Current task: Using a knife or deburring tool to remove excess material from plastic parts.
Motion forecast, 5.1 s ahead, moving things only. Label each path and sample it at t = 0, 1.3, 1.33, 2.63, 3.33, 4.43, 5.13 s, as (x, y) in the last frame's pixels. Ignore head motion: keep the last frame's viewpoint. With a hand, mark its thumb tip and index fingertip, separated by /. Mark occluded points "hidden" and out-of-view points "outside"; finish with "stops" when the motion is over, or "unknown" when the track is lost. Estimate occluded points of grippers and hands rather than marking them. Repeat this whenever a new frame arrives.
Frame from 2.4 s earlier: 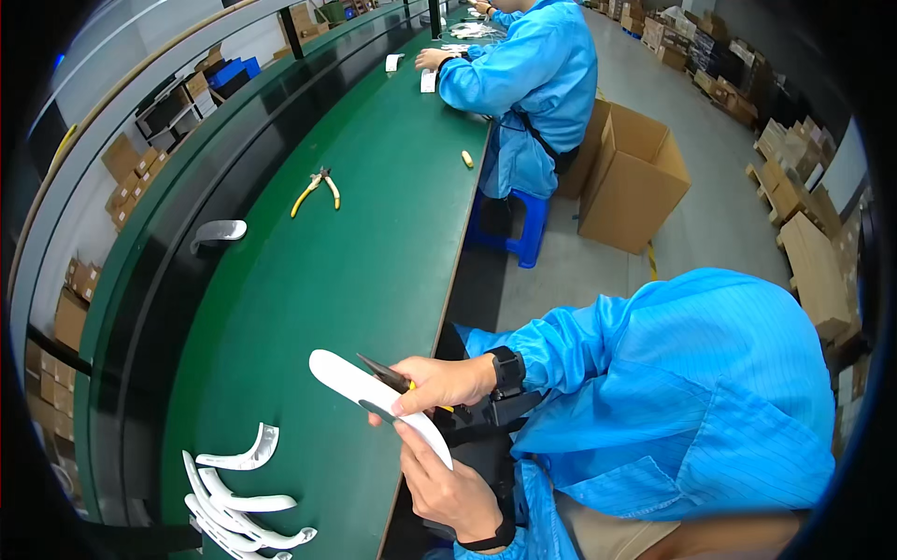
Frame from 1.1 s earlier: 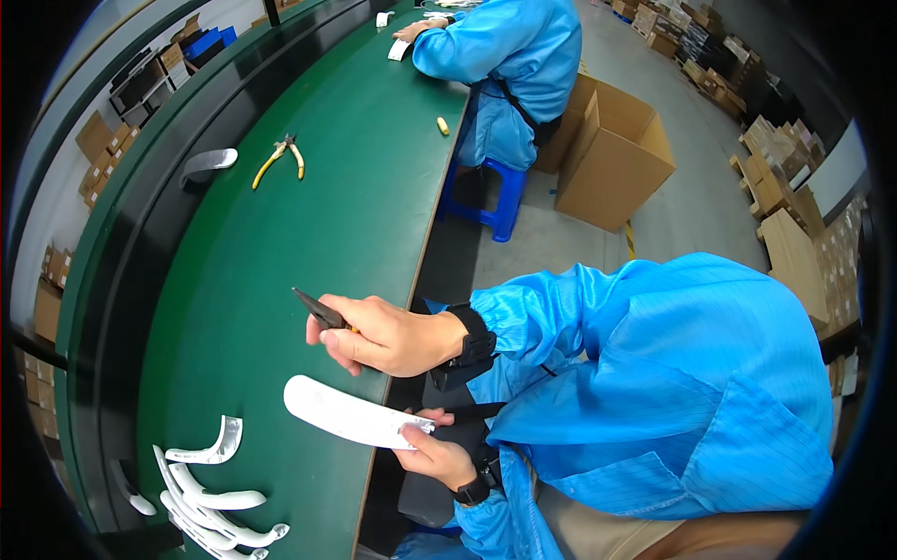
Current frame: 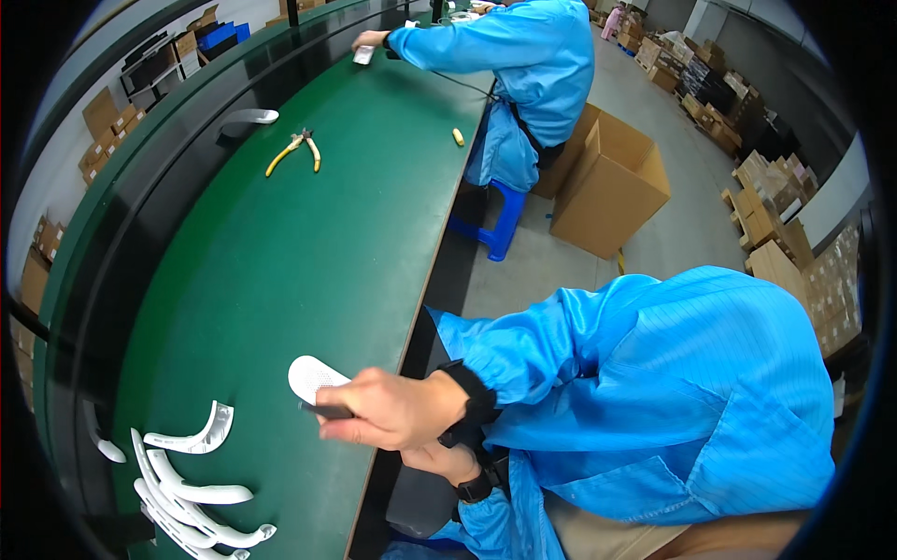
yellow-handled needle-nose pliers: (334, 412) (340, 405) (342, 401) (357, 294) (367, 286) (369, 339) (252, 263)
curved white plastic shell: (320, 381) (325, 385) (329, 383) (174, 280) (162, 220) stops
curved white plastic shell: (199, 441) (199, 441) (199, 441) (199, 441) (214, 424) (320, 441) (283, 441)
left hand: (409, 427)/(414, 410) (414, 421)/(411, 406) (414, 421)/(408, 406) (186, 302)/(171, 296) (210, 461)/(202, 440) (342, 466)/(345, 416) (305, 460)/(305, 423)
right hand: (324, 435)/(332, 420) (325, 429)/(337, 418) (328, 422)/(341, 415) (347, 286)/(341, 301) (351, 300)/(343, 303) (350, 367)/(346, 361) (244, 282)/(251, 280)

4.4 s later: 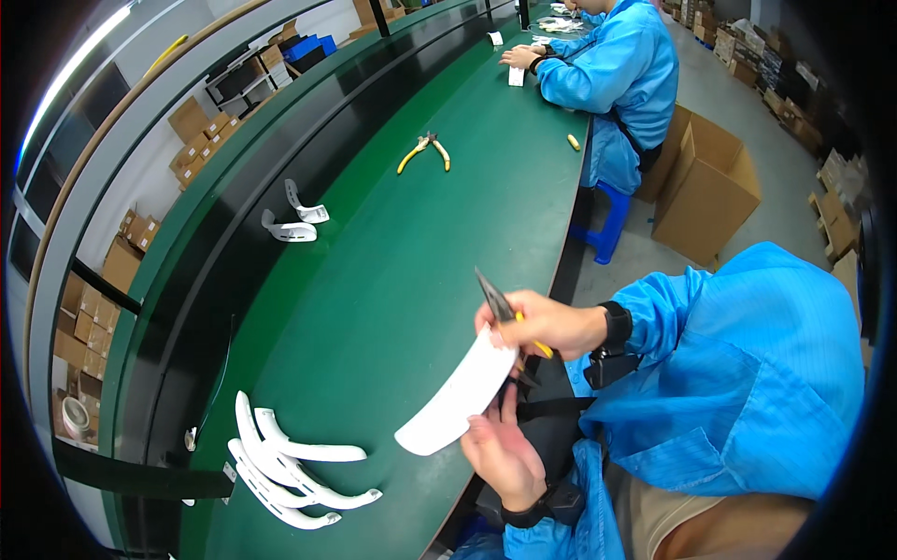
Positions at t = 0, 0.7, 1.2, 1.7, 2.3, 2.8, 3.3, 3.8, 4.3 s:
yellow-handled needle-nose pliers: (505, 312) (388, 249) (332, 180) (422, 240) (462, 271) (474, 322) (465, 334) (459, 322) (478, 319)
curved white plastic shell: (457, 398) (412, 403) (371, 395) (345, 404) stops
curved white plastic shell: (287, 231) (287, 231) (309, 201) (469, 308) (550, 358) (562, 375) (564, 373) (560, 373) (540, 366)
left hand: (471, 422)/(474, 382) (429, 422)/(431, 390) (400, 414)/(345, 407) (436, 399)/(391, 380) (508, 406)/(534, 372) (506, 404)/(526, 377) (512, 398)/(528, 374) (514, 398)/(523, 367) (516, 401)/(518, 371)
right hand: (488, 335)/(481, 333) (380, 265)/(385, 264) (343, 193)/(344, 190) (437, 264)/(435, 267) (464, 280)/(459, 296) (474, 333)/(482, 343) (465, 350)/(471, 351) (453, 341)/(463, 341) (472, 335)/(481, 335)

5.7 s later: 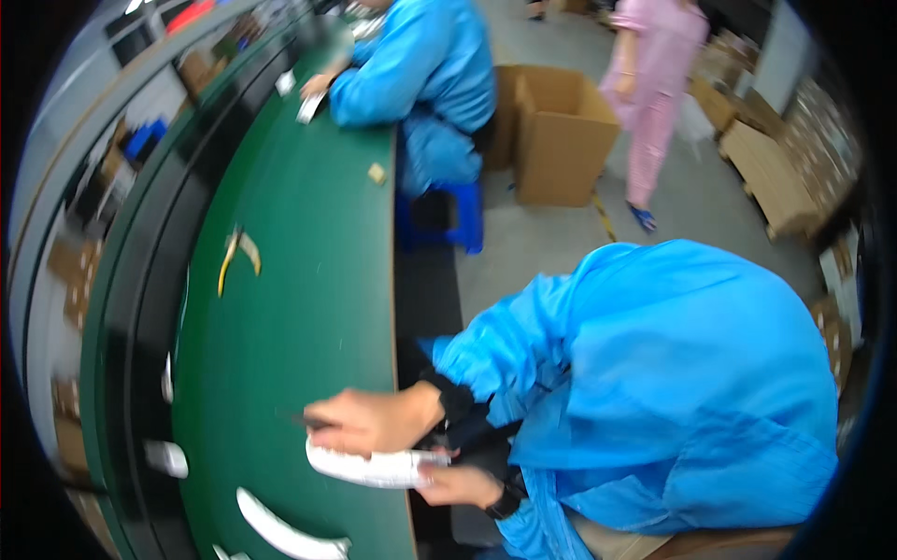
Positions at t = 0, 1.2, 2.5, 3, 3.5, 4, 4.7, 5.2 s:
yellow-handled needle-nose pliers: (317, 421) (320, 484) (351, 454) (385, 454) (372, 455) (363, 465) (315, 418) (327, 502)
curved white plastic shell: (376, 468) (401, 487) (376, 475) (359, 479) (352, 479) (333, 482) (383, 492) (331, 464)
left hand: (412, 470)/(419, 457) (419, 475)/(415, 459) (419, 477)/(426, 464) (417, 500)/(390, 500) (421, 520)/(378, 513) (404, 510)/(359, 507) (425, 499)/(415, 480) (421, 490)/(417, 473)
right hand: (310, 450)/(324, 450) (324, 504)/(335, 493) (356, 482)/(357, 464) (400, 501)/(368, 475) (383, 496)/(369, 494) (371, 513)/(354, 485) (317, 436)/(323, 438) (335, 517)/(342, 507)

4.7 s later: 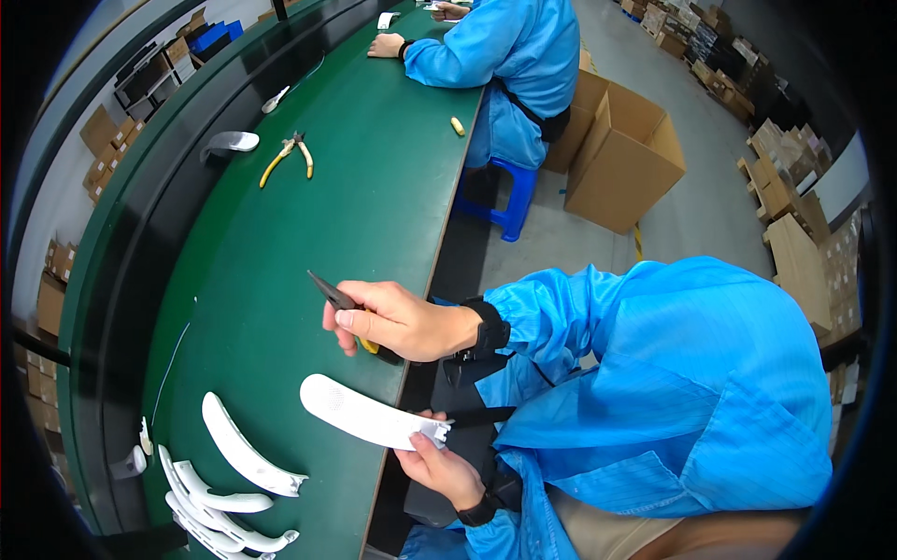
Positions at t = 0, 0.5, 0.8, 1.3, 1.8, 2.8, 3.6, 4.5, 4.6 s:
yellow-handled needle-nose pliers: (345, 304) (320, 394) (328, 415) (319, 430) (313, 416) (325, 395) (364, 361) (362, 347) (358, 345)
curved white plastic shell: (367, 416) (322, 371) (329, 377) (330, 382) (327, 383) (328, 384) (346, 413) (363, 368) (358, 360)
left hand: (407, 437)/(403, 416) (406, 427)/(405, 411) (409, 424)/(409, 408) (407, 425)/(410, 406) (413, 422)/(404, 405) (414, 421)/(403, 409) (398, 445)/(360, 422) (423, 437)/(371, 422) (413, 439)/(365, 419)
right hand: (341, 321)/(342, 329) (324, 411)/(331, 406) (332, 437)/(336, 423) (328, 452)/(332, 434) (314, 434)/(324, 418) (322, 414)/(332, 402) (363, 413)/(338, 378) (356, 374)/(329, 375) (348, 372)/(328, 371)

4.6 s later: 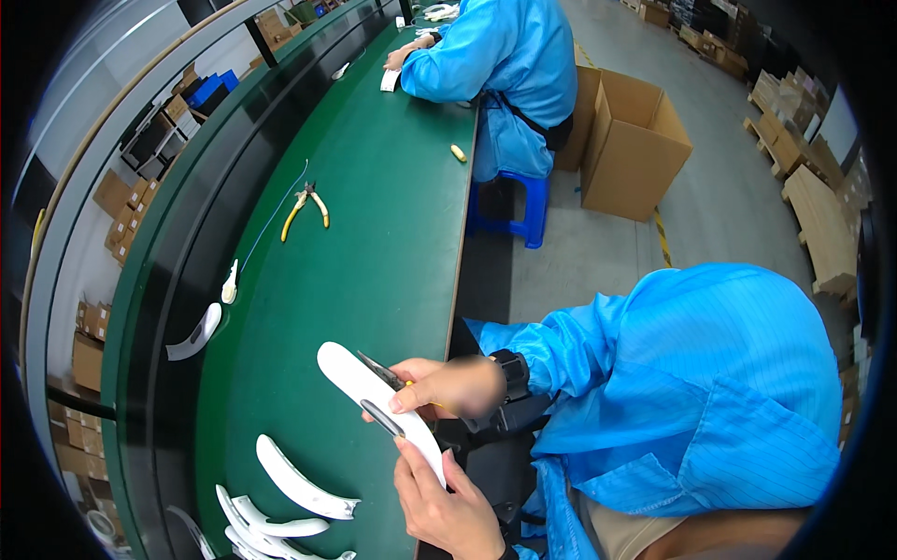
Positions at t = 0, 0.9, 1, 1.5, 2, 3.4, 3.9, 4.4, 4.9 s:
yellow-handled needle-nose pliers: (392, 379) (220, 272) (213, 273) (220, 255) (290, 321) (366, 338) (297, 376) hidden hidden
curved white plastic shell: (381, 403) (194, 380) (188, 370) stops
curved white plastic shell: (199, 335) (199, 335) (199, 274) (179, 267) (323, 416) (400, 523) (287, 465) hidden hidden
left hand: (448, 457)/(404, 444) (216, 408)/(192, 401) (224, 424)/(199, 414) (229, 421)/(197, 396) (364, 468)/(363, 459) (453, 540)/(445, 526) (316, 492)/(318, 497) (400, 384)/(391, 378) (510, 287)/(503, 284)
right hand: (385, 405)/(368, 405) (242, 290)/(237, 274) (236, 285)/(228, 270) (226, 279)/(231, 267) (269, 319)/(286, 334) (356, 384)/(345, 383) (323, 379)/(309, 359) (642, 350)/(648, 362) (606, 462)/(602, 478)

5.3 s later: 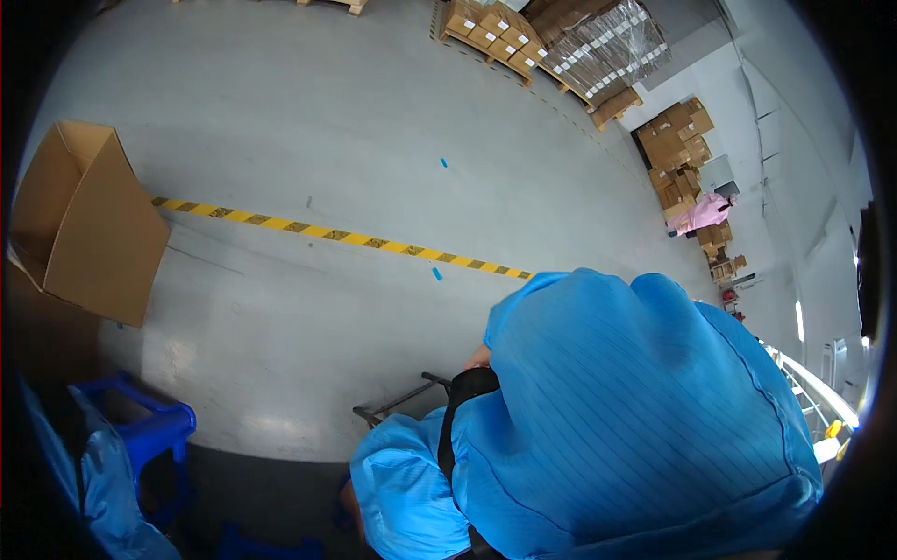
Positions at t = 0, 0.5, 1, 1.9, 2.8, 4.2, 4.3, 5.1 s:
right hand: (473, 383)/(489, 386) (451, 379)/(469, 380) (245, 516)/(253, 512) unknown

